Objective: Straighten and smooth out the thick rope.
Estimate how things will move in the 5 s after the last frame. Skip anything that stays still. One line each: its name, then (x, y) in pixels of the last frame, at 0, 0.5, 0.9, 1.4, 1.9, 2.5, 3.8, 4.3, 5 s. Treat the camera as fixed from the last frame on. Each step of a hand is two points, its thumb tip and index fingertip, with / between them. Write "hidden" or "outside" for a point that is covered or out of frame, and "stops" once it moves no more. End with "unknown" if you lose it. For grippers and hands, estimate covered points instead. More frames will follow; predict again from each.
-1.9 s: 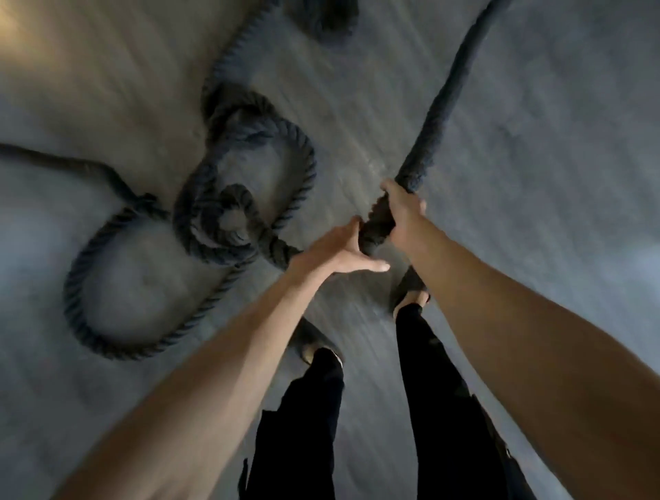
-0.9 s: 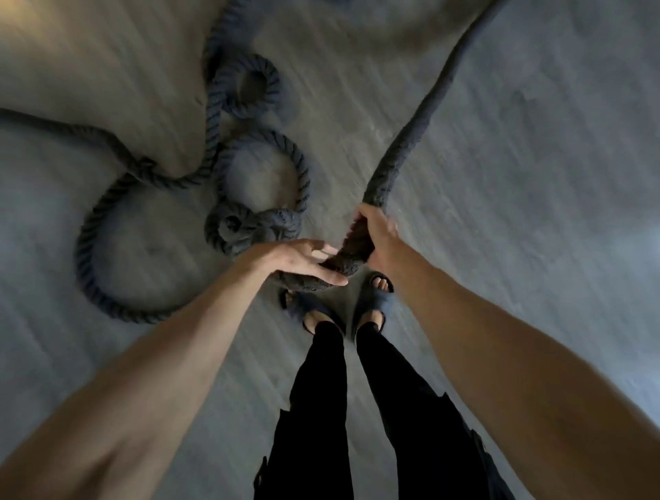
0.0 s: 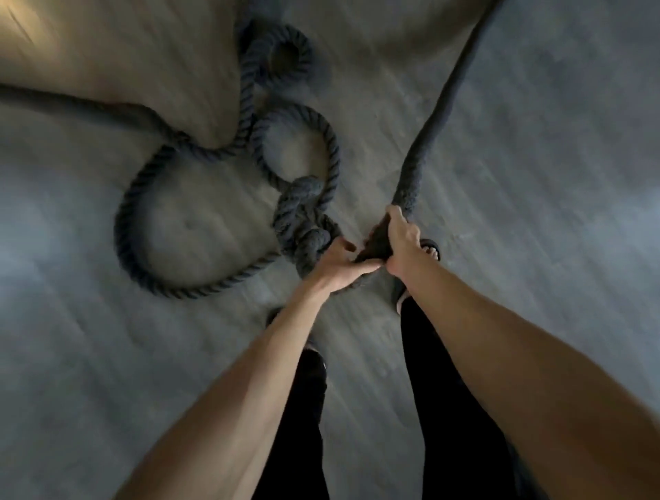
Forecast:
thick black twisted rope: (371, 247) (340, 286) (317, 335) (308, 331) (265, 344) (213, 368) (250, 367) (199, 407) (172, 455)
left hand: (385, 264)/(365, 261) (326, 313)/(301, 303) (325, 359)/(309, 336) (311, 375)/(284, 309) (274, 383)/(253, 396) (210, 448)/(201, 442) (219, 364)/(213, 362) (135, 358)/(179, 364) (83, 442)/(129, 419)
right hand: (380, 209)/(376, 224) (416, 218)/(393, 234) (325, 286)/(326, 299) (342, 261)/(339, 277) (318, 296)/(316, 303) (239, 328)/(248, 342) (321, 336)/(316, 346) (248, 348)/(248, 356) (210, 443)/(205, 438)

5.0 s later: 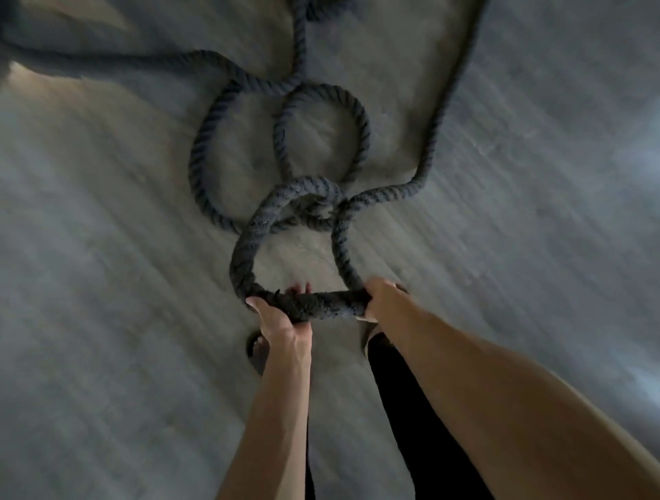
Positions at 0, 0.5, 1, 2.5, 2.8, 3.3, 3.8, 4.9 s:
thick black twisted rope: (330, 304) (264, 352) (248, 379) (106, 365) (82, 329) (23, 336) outside outside
left hand: (250, 291)/(280, 280) (224, 323)/(243, 332) (237, 344)/(218, 368) (139, 408)/(138, 421) (105, 330)/(118, 337) (36, 362)/(45, 383) outside outside
right hand: (363, 291)/(356, 288) (300, 309)/(312, 316) (265, 304)/(268, 300) (164, 353)/(166, 350) (151, 396)/(150, 406) (14, 380)/(45, 390) outside/(11, 470) outside

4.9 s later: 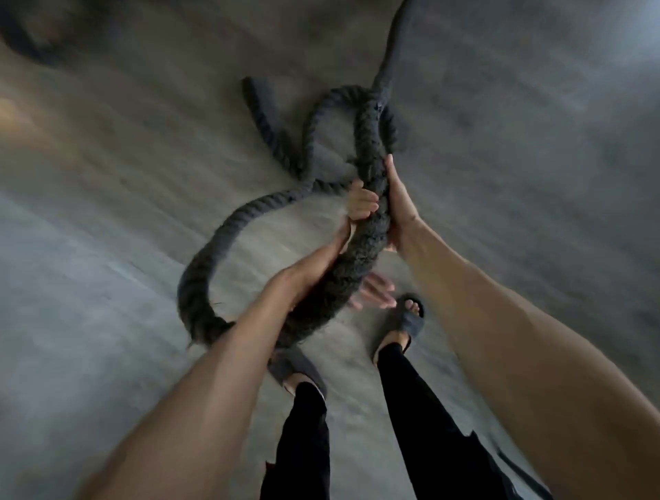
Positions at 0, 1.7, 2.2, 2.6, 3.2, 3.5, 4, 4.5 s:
thick black twisted rope: (361, 247) (396, 266) (537, 295) outside (592, 228) outside outside outside
left hand: (353, 213)/(385, 267) (336, 226)/(358, 224) (464, 245)/(466, 261) (650, 189)/(631, 217) (653, 211)/(648, 223) (620, 185)/(624, 185) (610, 163)/(612, 173) outside
right hand: (381, 158)/(356, 187) (457, 268)/(462, 284) outside outside outside/(621, 201) outside outside/(654, 213) outside/(651, 213)

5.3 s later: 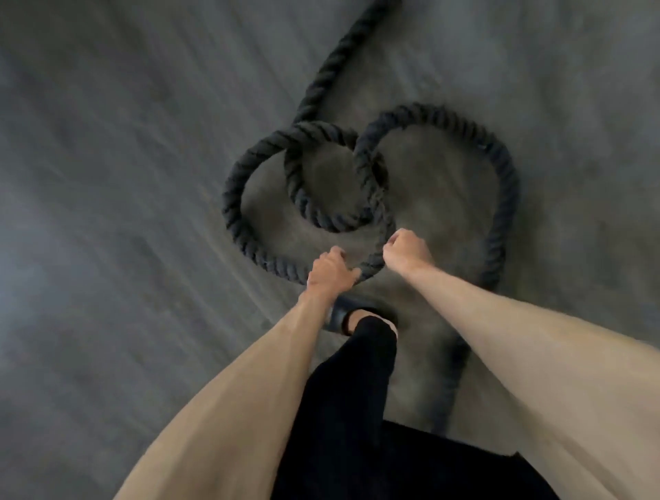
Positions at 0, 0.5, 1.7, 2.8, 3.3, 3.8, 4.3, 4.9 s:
thick black twisted rope: (376, 253) (367, 241) (256, 388) outside outside outside outside outside
left hand: (359, 270)/(341, 256) (365, 264)/(344, 260) (256, 334)/(240, 308) (119, 478)/(151, 454) outside outside outside outside
right hand: (391, 246)/(392, 243) (382, 298)/(381, 293) (218, 467)/(238, 458) outside outside outside outside outside

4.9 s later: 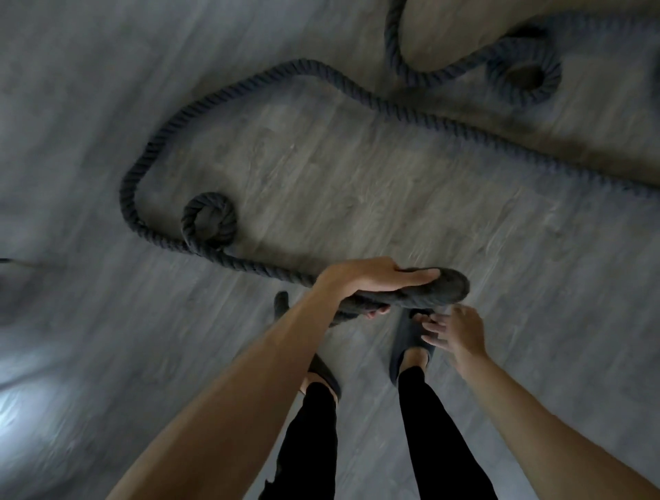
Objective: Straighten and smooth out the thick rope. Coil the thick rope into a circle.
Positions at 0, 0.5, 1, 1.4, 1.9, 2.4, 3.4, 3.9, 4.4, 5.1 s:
thick black twisted rope: (402, 296) (363, 231) (383, 322) (341, 297) (391, 265) (386, 299) (376, 304) (475, 290) (582, 415) (478, 393)
left hand: (439, 275)/(397, 307) (477, 247)/(445, 241) (318, 315)/(283, 321) (324, 248)/(309, 242) (371, 291)/(377, 260) (373, 325)/(356, 312) (318, 287)/(342, 306) (451, 336)/(457, 291) outside/(555, 469) (485, 388)/(484, 376)
right hand: (445, 311)/(442, 312) (435, 281)/(454, 279) (448, 296)/(440, 306) (436, 337)/(444, 330) (414, 267)/(409, 275) (410, 329)/(409, 322) (395, 308)/(385, 303) (455, 386)/(435, 395) (574, 454)/(554, 460) (531, 468)/(519, 461)

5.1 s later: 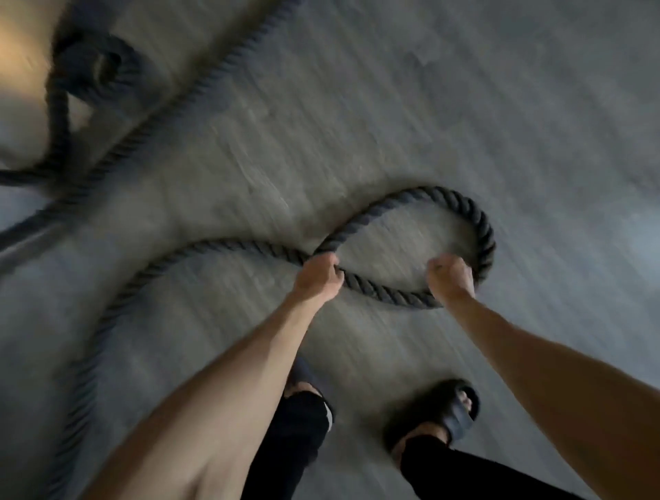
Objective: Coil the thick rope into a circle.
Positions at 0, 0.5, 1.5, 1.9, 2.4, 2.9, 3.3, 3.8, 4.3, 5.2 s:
thick black twisted rope: (345, 278) (354, 218) (420, 187) (424, 198) (407, 194) (402, 202) (394, 216) (395, 224) (399, 232) (387, 240)
left hand: (340, 269)/(334, 262) (342, 223)/(325, 220) (385, 238)/(378, 211) (403, 210)/(394, 206) (396, 205)/(375, 208) (397, 200)/(378, 208) (391, 206)/(391, 179) (390, 219)/(376, 185) (393, 215)/(363, 199) (379, 210)/(361, 186)
right hand: (439, 265)/(435, 271) (400, 210)/(400, 190) (442, 205)/(457, 190) (416, 216)/(440, 197) (398, 212)/(425, 188) (384, 224)/(427, 195) (392, 223)/(406, 192) (404, 229)/(427, 204) (416, 232)/(453, 213) (406, 241)/(445, 217)

